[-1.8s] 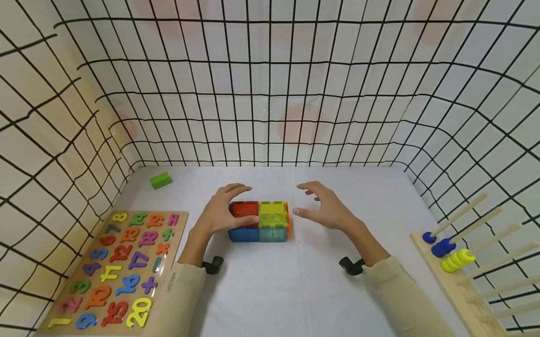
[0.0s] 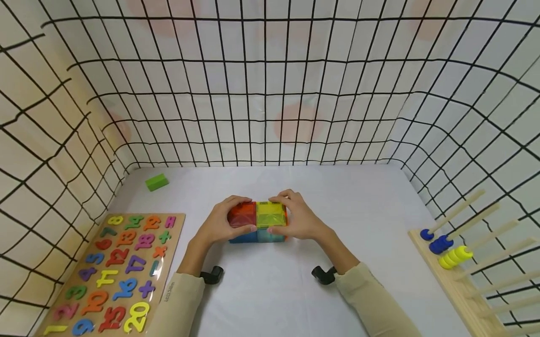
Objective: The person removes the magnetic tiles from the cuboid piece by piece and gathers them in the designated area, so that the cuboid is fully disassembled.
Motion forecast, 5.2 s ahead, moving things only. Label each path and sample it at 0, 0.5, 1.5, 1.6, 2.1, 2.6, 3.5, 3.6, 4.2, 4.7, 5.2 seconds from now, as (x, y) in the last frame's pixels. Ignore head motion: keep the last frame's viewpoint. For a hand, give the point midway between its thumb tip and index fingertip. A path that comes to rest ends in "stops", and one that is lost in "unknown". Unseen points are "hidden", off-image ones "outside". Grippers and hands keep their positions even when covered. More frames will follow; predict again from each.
yellow square magnetic tile: (271, 214) (271, 214) (271, 215) (272, 215) (283, 201) (302, 189) (295, 186) stops
left hand: (258, 212) (258, 213) (258, 214) (258, 214) (257, 214) (256, 214) (251, 216) (251, 216) (251, 216) (247, 213) (245, 213)
right hand: (272, 214) (271, 216) (272, 217) (273, 216) (284, 202) (303, 190) (297, 188) (297, 187) (297, 188) (299, 195) (293, 213)

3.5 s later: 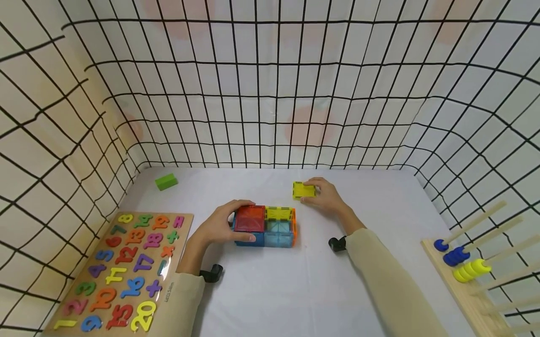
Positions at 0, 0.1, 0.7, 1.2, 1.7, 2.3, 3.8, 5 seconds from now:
right hand: (306, 191) (306, 191) (306, 192) (308, 199) (302, 217) (295, 222) (296, 222) (296, 218)

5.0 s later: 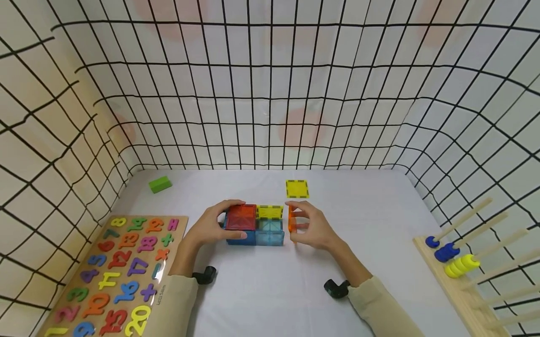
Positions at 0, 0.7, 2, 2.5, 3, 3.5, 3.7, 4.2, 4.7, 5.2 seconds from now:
orange square magnetic tile: (292, 219) (314, 204) (325, 191) stops
right hand: (291, 218) (313, 204) (325, 192) (325, 191) (326, 191) (314, 202) (305, 208) (284, 224) (277, 228) (272, 230)

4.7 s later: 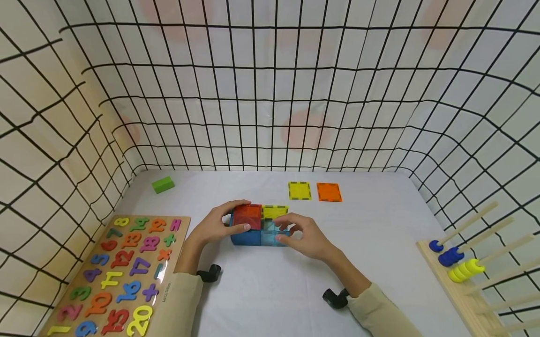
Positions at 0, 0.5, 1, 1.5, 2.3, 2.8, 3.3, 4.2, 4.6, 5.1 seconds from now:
light blue square magnetic tile: (273, 239) (274, 238) (275, 237) (276, 236) (299, 225) (328, 205) (352, 192) (357, 193) stops
right hand: (279, 230) (274, 232) (272, 234) (274, 233) (307, 216) (339, 197) (362, 185) (369, 190) (370, 192) (363, 192)

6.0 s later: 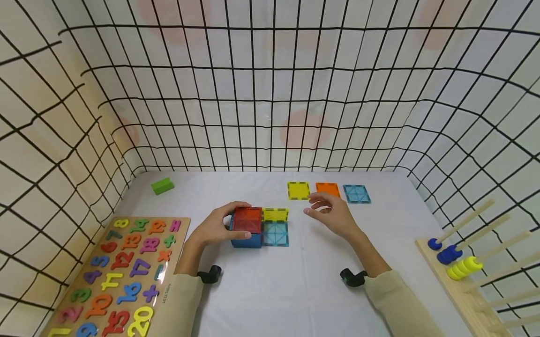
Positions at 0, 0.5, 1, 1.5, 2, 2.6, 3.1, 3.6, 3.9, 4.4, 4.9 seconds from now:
yellow square magnetic tile: (275, 215) (275, 215) (277, 217) (276, 217) (277, 216) (277, 216) (278, 215) (284, 211) (291, 214) (306, 213) (307, 214)
right hand: (310, 203) (292, 210) (285, 213) (280, 212) (272, 214) (272, 213) (277, 211) (287, 205) (295, 202) (314, 201) (316, 202)

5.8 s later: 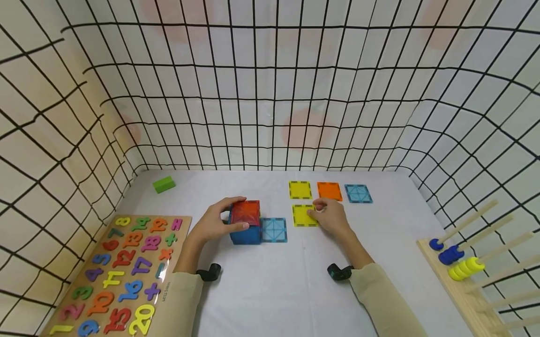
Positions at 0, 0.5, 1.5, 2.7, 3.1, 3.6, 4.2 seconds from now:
right hand: (314, 207) (314, 207) (282, 224) (270, 230) (270, 231) (271, 230) (281, 225)

